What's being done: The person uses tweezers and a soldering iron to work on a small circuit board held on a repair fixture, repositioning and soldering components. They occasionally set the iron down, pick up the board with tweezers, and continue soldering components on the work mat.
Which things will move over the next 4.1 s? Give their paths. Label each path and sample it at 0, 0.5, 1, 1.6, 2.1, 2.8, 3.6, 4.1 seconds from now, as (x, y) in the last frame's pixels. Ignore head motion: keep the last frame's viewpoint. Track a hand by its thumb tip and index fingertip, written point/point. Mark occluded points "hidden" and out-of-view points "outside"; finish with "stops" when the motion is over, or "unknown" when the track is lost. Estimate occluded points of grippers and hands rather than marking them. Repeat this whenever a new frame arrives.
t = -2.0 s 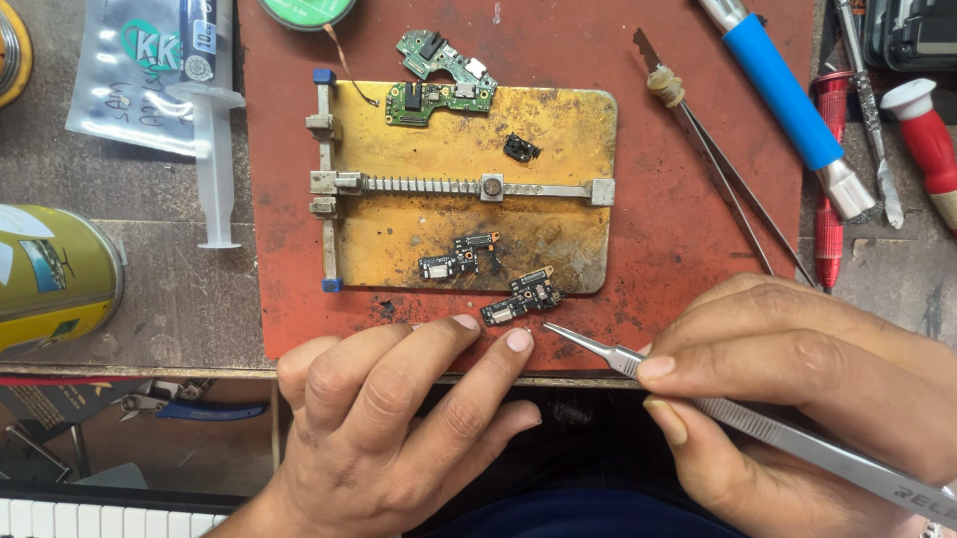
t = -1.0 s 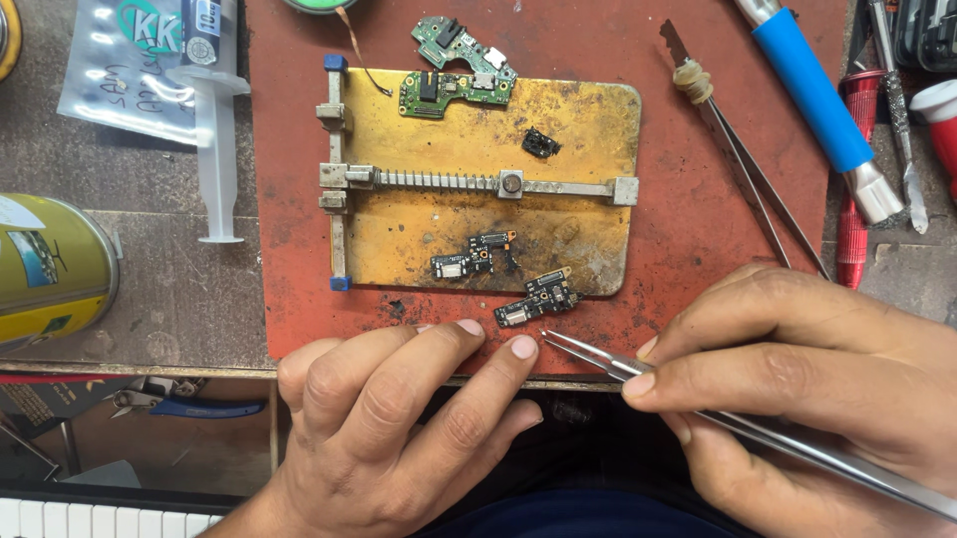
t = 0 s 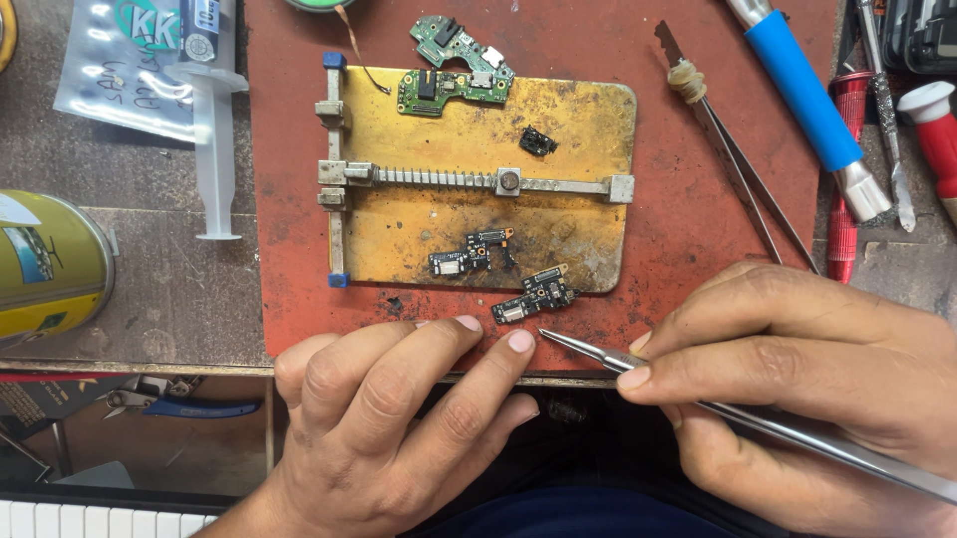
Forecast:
silver fine-tip tweezers: (760, 423) (763, 416) (787, 391) (778, 376) (774, 389) (775, 422) (768, 454) (768, 453)
tiny electronic component: (540, 330) (543, 332) (538, 323) (529, 300) hidden hidden hidden hidden
left hand: (517, 391)/(519, 336) (521, 391)/(514, 344) (508, 360)/(478, 324) (519, 311)/(496, 279) (522, 322)/(505, 291) (522, 338)/(508, 303) (536, 381)/(514, 344) (538, 379)/(517, 344)
right hand: (677, 390)/(639, 363) (676, 394)/(650, 362) (684, 375)/(673, 324) (672, 357)/(672, 311) (679, 361)/(682, 317) (632, 399)/(661, 358) (649, 446)/(660, 388) (644, 437)/(655, 389)

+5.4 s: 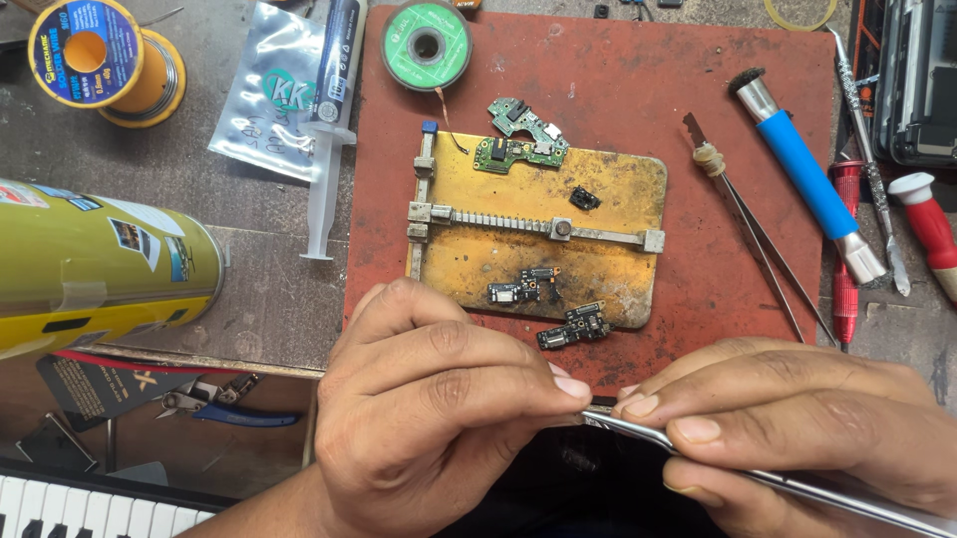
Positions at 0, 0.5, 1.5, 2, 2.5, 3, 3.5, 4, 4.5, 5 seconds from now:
silver fine-tip tweezers: (783, 483) (786, 479) (793, 437) (790, 467) (769, 488) (771, 481) (777, 488) (776, 491) (773, 490) (771, 483)
left hand: (563, 409)/(567, 386) (565, 409)/(567, 381) (557, 418)/(567, 397) (581, 398)/(550, 356) (569, 390)/(550, 366) (561, 391)/(557, 376) (570, 398)/(551, 375) (574, 401)/(555, 378) (580, 408)/(554, 382) (562, 382)/(557, 361)
right hand: (678, 478)/(681, 424) (688, 478)/(691, 426) (698, 457)/(682, 405) (686, 464)/(691, 416) (658, 478)/(669, 425) (661, 471)/(666, 424) (672, 476)/(690, 422) (672, 476)/(689, 424) (675, 479)/(684, 427) (663, 470)/(677, 421)

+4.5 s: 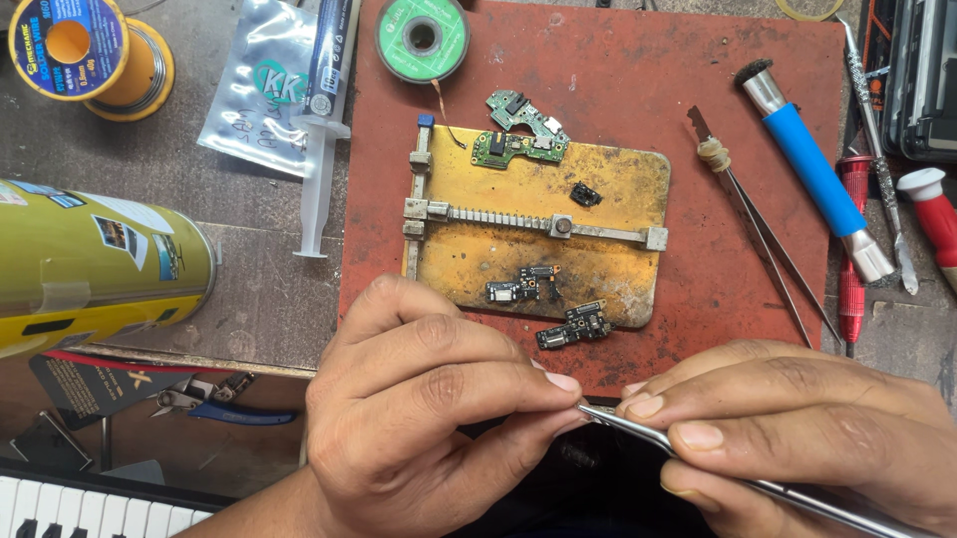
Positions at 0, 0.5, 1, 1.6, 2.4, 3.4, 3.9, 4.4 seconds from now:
silver fine-tip tweezers: (778, 490) (776, 484) (771, 479) (768, 488) (756, 489) stops
left hand: (581, 406)/(555, 381) (563, 380)/(558, 359) (556, 381)/(551, 365) (548, 390)/(541, 374) (547, 383)/(539, 376) (546, 392)/(530, 386) (554, 383)/(534, 378) (557, 384)/(542, 375)
right hand: (677, 478)/(688, 427) (666, 469)/(681, 421) (659, 458)/(663, 416) (652, 464)/(674, 417) (647, 461)/(658, 417) (644, 464)/(649, 420) (646, 469)/(659, 422) (647, 467)/(656, 420)

